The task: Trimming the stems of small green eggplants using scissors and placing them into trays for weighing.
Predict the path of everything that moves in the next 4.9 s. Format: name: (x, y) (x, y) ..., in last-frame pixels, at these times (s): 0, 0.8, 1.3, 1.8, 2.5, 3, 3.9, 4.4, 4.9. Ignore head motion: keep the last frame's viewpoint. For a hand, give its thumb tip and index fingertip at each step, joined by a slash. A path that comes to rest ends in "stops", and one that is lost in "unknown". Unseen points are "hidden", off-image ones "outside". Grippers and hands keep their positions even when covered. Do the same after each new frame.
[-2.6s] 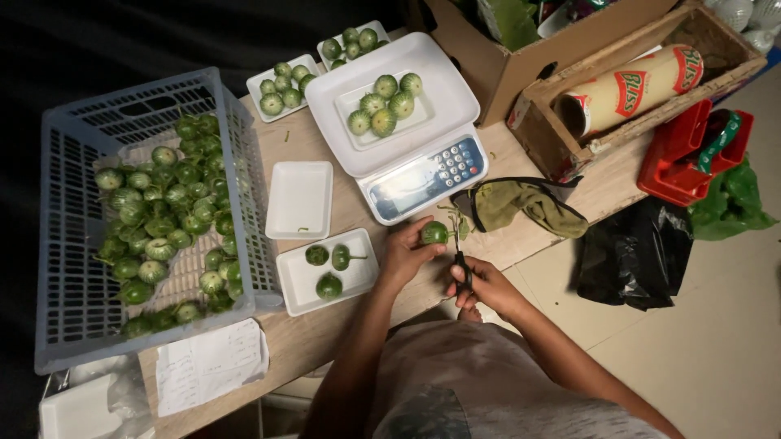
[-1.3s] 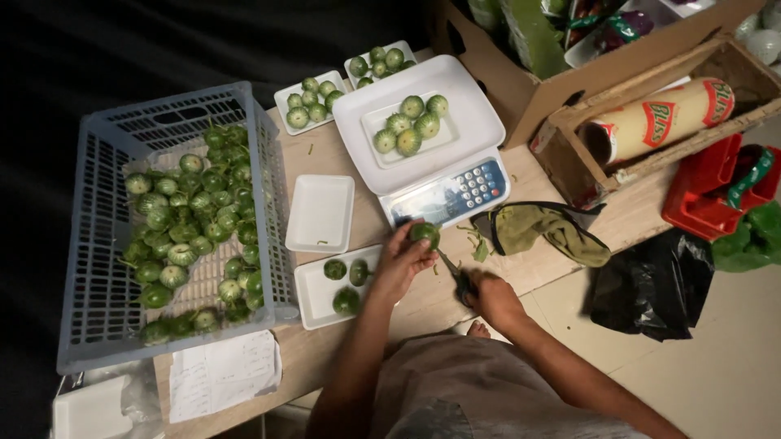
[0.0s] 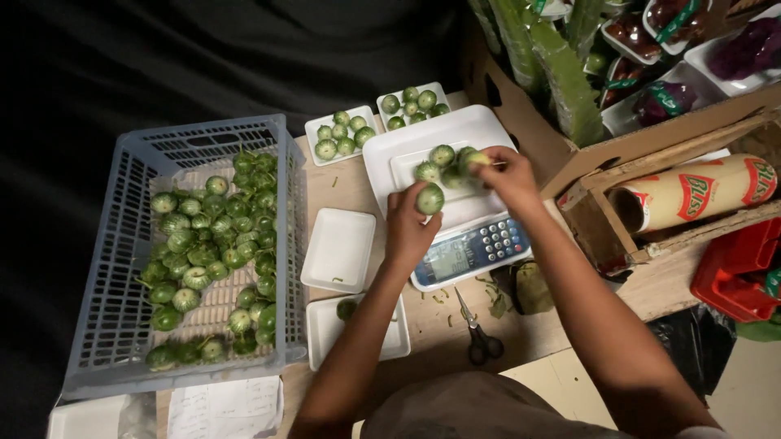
pale green eggplant: (430, 199) (425, 193) hidden hidden (402, 159) (449, 172) (447, 172) (440, 173) (440, 173)
yellowish green eggplant: (477, 161) hidden hidden hidden hidden (470, 181) hidden hidden (482, 197)
round green eggplant: hidden (462, 191) (448, 189) (434, 192) (428, 195) stops
round green eggplant: hidden hidden (431, 171) (424, 166) (423, 168) (436, 175) (457, 188) stops
left hand: (439, 216)/(424, 184) (436, 205)/(422, 176) (422, 179)/(416, 174) (422, 178)/(416, 160) (414, 165)/(407, 149) (456, 184)/(456, 164) (441, 175)/(439, 155) (433, 198)/(423, 181) (432, 204)/(416, 178)
right hand: (471, 168)/(478, 157) (464, 204)/(471, 183) (444, 204)/(455, 178) (435, 209)/(440, 181) (441, 195)/(455, 178) (466, 196)/(474, 172) (458, 202)/(458, 175) (455, 202)/(458, 175) (466, 204)/(475, 179)

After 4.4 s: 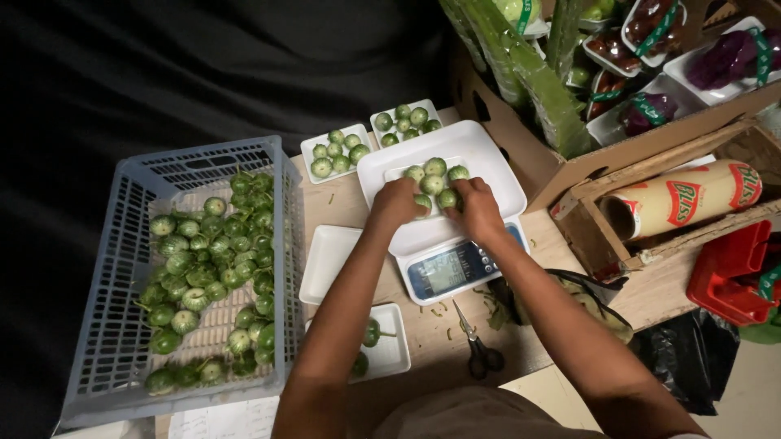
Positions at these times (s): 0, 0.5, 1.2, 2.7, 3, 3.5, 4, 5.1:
white foam tray of eggplants: (428, 188) (428, 188) (428, 188) (428, 188) (428, 188) (427, 188) (361, 127) (334, 143)
pale green eggplant: (432, 184) (432, 184) (432, 184) (432, 184) (432, 184) (425, 183) (360, 119) (331, 139)
yellowish green eggplant: hidden (474, 207) (496, 329) (390, 352) stops
round green eggplant: (421, 204) (417, 206) (417, 206) (417, 206) (417, 206) (414, 204) (352, 142) (326, 158)
round green eggplant: (448, 198) (449, 202) (449, 202) (449, 202) (449, 202) (444, 198) (378, 132) (349, 148)
left hand: (426, 210)/(416, 194) (425, 216)/(409, 190) (417, 287)/(406, 270) (381, 279)/(385, 271) (391, 202)/(385, 187) (406, 191)/(392, 180) (336, 130)/(325, 124) (310, 154)/(312, 150)
right hand: (448, 213)/(450, 186) (458, 214)/(466, 190) (499, 319)/(487, 305) (437, 279)/(437, 273) (483, 181)/(486, 174) (466, 166)/(470, 166) (396, 102)/(399, 101) (368, 124)/(367, 122)

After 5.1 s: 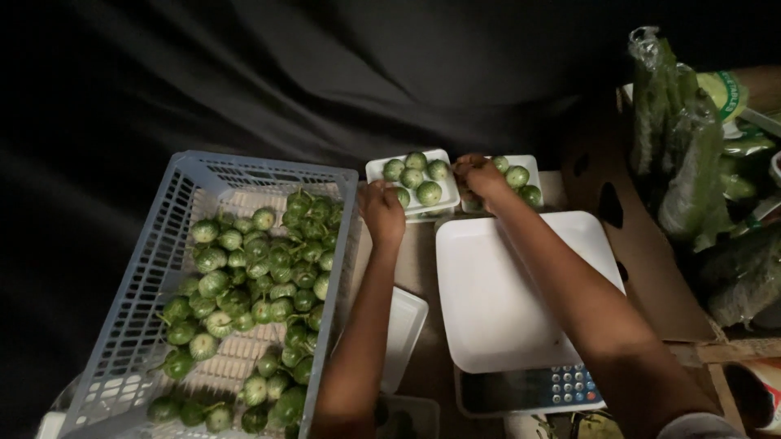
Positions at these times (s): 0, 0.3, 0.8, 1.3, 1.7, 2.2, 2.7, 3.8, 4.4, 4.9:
white foam tray: (398, 335) (398, 335) (391, 334) (412, 360) (521, 280) (520, 294) stops
small dark green eggplant: (379, 409) (379, 409) (379, 409) (379, 409) (379, 409) (379, 409) (379, 409) (380, 401) (392, 394) (396, 396)
long-stemmed green eggplant: (401, 422) (401, 422) (401, 422) (401, 422) (401, 422) (401, 422) hidden (398, 422) (403, 427) outside
left hand: (384, 190)/(387, 184) (401, 275)/(394, 260) (364, 314)/(355, 305) (381, 334)/(380, 329) (402, 381)/(399, 360) outside outside (393, 417)/(375, 387) (384, 403)/(383, 397) (375, 387)/(378, 379)
right hand: (456, 168)/(455, 164) (454, 200)/(448, 196) (409, 296)/(403, 287) (468, 328)/(483, 280) (566, 284)/(569, 286) (583, 309)/(595, 290) (516, 424)/(512, 411) (396, 436)/(404, 400) outside/(406, 402) outside/(425, 419)

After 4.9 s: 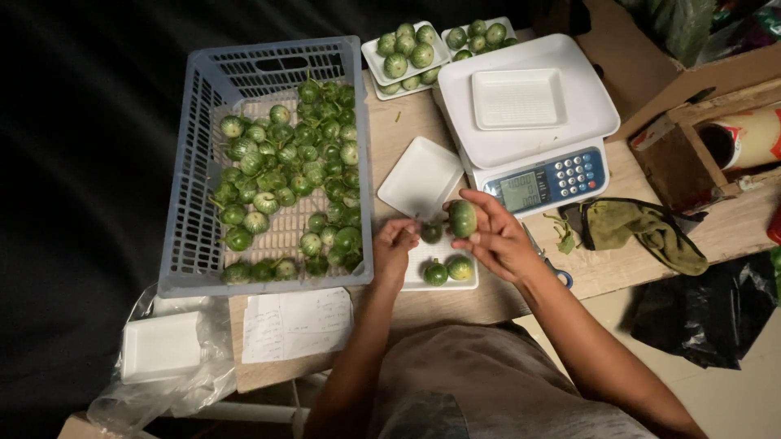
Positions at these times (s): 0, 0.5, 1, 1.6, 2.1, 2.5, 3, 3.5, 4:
small dark green eggplant: (431, 232) (434, 250) stops
long-stemmed green eggplant: (461, 218) (452, 235) (449, 244) stops
large striped green eggplant: hidden hidden hidden (353, 196) (460, 184) (463, 196) (353, 208) hidden hidden
left hand: (412, 228)/(412, 222) (430, 249)/(425, 222) (361, 252)/(349, 233) (331, 197)/(358, 185) (436, 184)/(485, 182) (440, 203)/(483, 189) (366, 224)/(340, 198) (331, 232)/(321, 225) (249, 228)/(247, 233)
right hand: (469, 239)/(462, 191) (453, 250)/(449, 220) (459, 247)/(456, 226) (493, 244)/(488, 231) (538, 283)/(536, 273) (538, 284)/(534, 271) (503, 271)/(494, 256) (473, 254)/(465, 244) (371, 220)/(356, 211)

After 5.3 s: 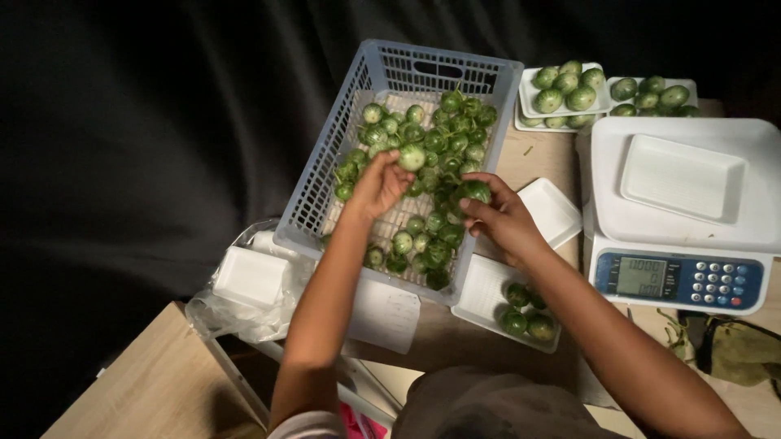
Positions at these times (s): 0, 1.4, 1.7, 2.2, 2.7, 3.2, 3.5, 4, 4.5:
black-handled scissors: (633, 361) (633, 361) (631, 356) (642, 359) (667, 391) (671, 388) (663, 392) (648, 392) (660, 398)
striped green eggplant: (473, 195) (558, 296) (521, 310) (553, 320) hidden hidden hidden hidden hidden
pale striped green eggplant: (411, 157) (611, 287) (565, 302) (603, 313) (617, 313) (629, 336) (621, 342) (659, 250) (699, 173)
left hand: (398, 151)/(406, 157) (616, 279)/(617, 268) (564, 297)/(567, 284) (616, 327)/(602, 290) (626, 337)/(630, 296) (619, 352)/(653, 324) (612, 354)/(641, 331) (662, 264)/(654, 236) (697, 190)/(698, 154)
right hand: (463, 204)/(465, 178) (647, 353)/(652, 349) (625, 377)/(636, 364) (623, 390)/(628, 370) (640, 393)/(628, 384) (642, 378)/(629, 382) (633, 383)/(624, 397) (622, 386)/(617, 397) (629, 394)/(630, 408)

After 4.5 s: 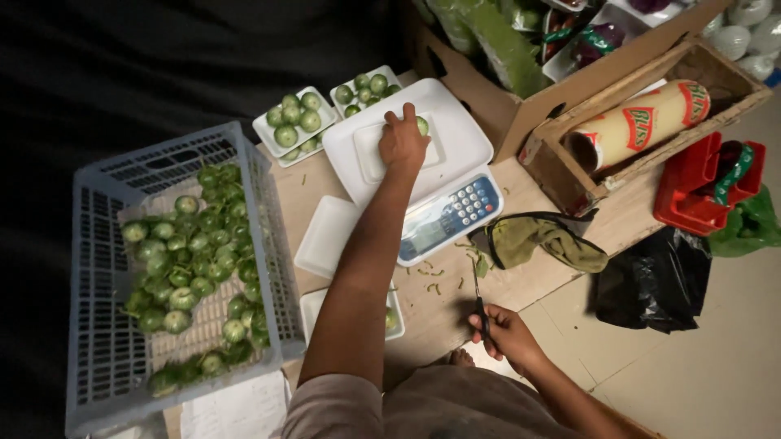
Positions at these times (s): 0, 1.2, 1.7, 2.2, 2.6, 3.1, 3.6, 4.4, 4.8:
black-handled scissors: (481, 309) (463, 259) (470, 266) (476, 296) (475, 301) (474, 302) (463, 293) (464, 295) hidden
striped green eggplant: hidden (418, 217) (442, 239) (454, 263) (452, 268) (450, 270) (385, 173) (391, 143) (382, 146)
left hand: (428, 138)/(409, 114) (433, 220)/(418, 196) (457, 251)/(448, 223) (465, 278)/(463, 252) (462, 281)/(463, 259) (460, 284)/(459, 261) (390, 164)/(380, 160) (401, 159)/(382, 127) (312, 196)/(306, 194)
right hand: (472, 316)/(478, 326) (454, 271)/(451, 268) (461, 270)/(459, 279) (466, 295)/(468, 313) (465, 299)/(462, 315) (465, 301)/(466, 318) (472, 318)/(483, 304) (465, 304)/(476, 303) (386, 270)/(383, 262)

